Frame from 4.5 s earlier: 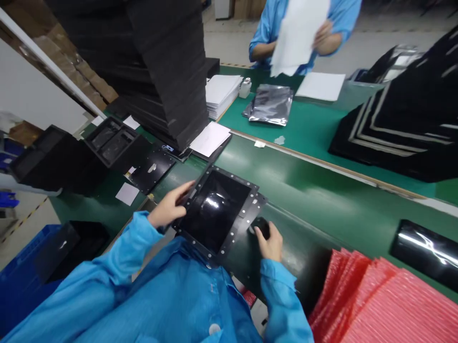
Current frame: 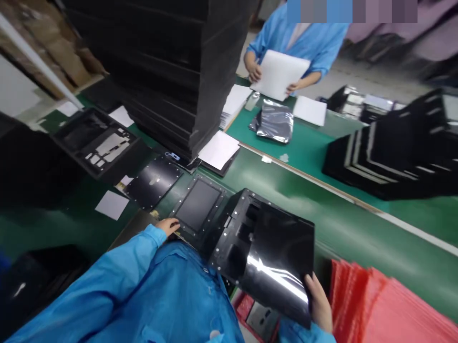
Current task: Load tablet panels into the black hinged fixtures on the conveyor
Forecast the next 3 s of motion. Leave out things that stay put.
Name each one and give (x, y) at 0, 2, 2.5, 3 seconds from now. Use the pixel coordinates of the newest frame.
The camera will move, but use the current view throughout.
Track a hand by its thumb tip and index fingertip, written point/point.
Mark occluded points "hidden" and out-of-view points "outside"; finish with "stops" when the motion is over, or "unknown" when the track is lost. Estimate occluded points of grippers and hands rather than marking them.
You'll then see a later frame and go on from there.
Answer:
glossy tablet panel: (279, 262) (268, 229) (261, 241) (255, 237)
right hand: (303, 277)/(297, 265) (284, 213)/(292, 204) (270, 214)/(261, 205) (228, 278)/(233, 254)

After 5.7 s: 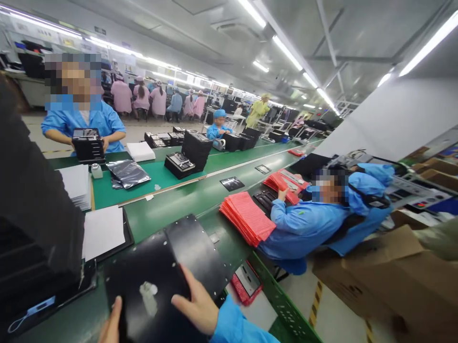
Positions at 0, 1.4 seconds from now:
plain black fixture lid: (198, 252) (210, 246)
left hand: (123, 289)/(129, 288) (214, 262)/(191, 246)
right hand: (174, 301)/(176, 262) (220, 244)/(213, 243)

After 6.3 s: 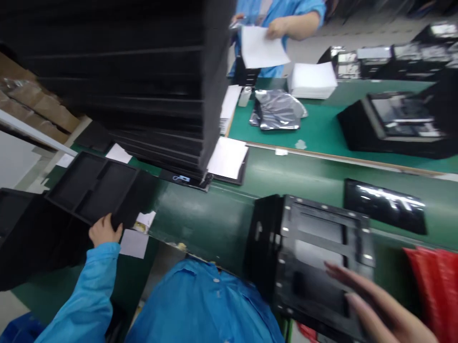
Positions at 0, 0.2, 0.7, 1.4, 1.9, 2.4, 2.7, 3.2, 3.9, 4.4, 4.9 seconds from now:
black fixture lid with tape patch: (258, 243) (258, 243) (258, 243) (258, 243) (258, 243) (258, 243) (258, 243) (258, 243) (258, 243) (258, 243) (253, 234)
black fixture base stack: (322, 262) (322, 262) (322, 262) (322, 262) (322, 262) (311, 264) (305, 264) (304, 263) (314, 273) stops
glossy tablet panel: (384, 206) (384, 206) (390, 208) (457, 243) (327, 271) (313, 262) (310, 265) (313, 264) (332, 270) (319, 260) (329, 264)
black foam tray: (93, 188) (109, 196) stops
left hand: (122, 221)/(113, 214) (180, 258)/(177, 248) (194, 324)/(188, 311) (200, 282)/(197, 271) (185, 254)/(189, 246) (264, 303)/(261, 254) (280, 299)/(262, 253) (287, 210)/(277, 196) (305, 333)/(316, 326) (287, 294)/(290, 266) (249, 250)/(245, 225)
right hand: (336, 288)/(326, 263) (411, 248)/(409, 240) (416, 213)/(400, 218) outside (360, 270)/(352, 265) (347, 292)/(347, 266) (358, 335)/(355, 304) (359, 239)/(346, 218) (348, 223)/(340, 213) (316, 234)/(304, 216) (300, 281)/(285, 268)

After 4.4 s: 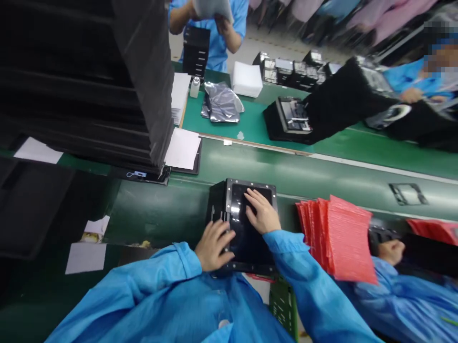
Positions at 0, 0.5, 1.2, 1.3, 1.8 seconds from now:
black fixture lid with tape patch: (213, 212) (207, 216) (255, 237) (257, 234) (256, 231)
black fixture base stack: (249, 227) (249, 227) (249, 227) (249, 227) (257, 236)
left hand: (232, 256)/(234, 235) (205, 231)/(201, 210) (266, 285)/(263, 257) (262, 284)/(259, 256) (248, 282)/(229, 241)
right hand: (249, 206)/(241, 194) (239, 244)/(229, 238) (285, 234)/(266, 223) (292, 233)/(272, 222) (285, 218)/(278, 201)

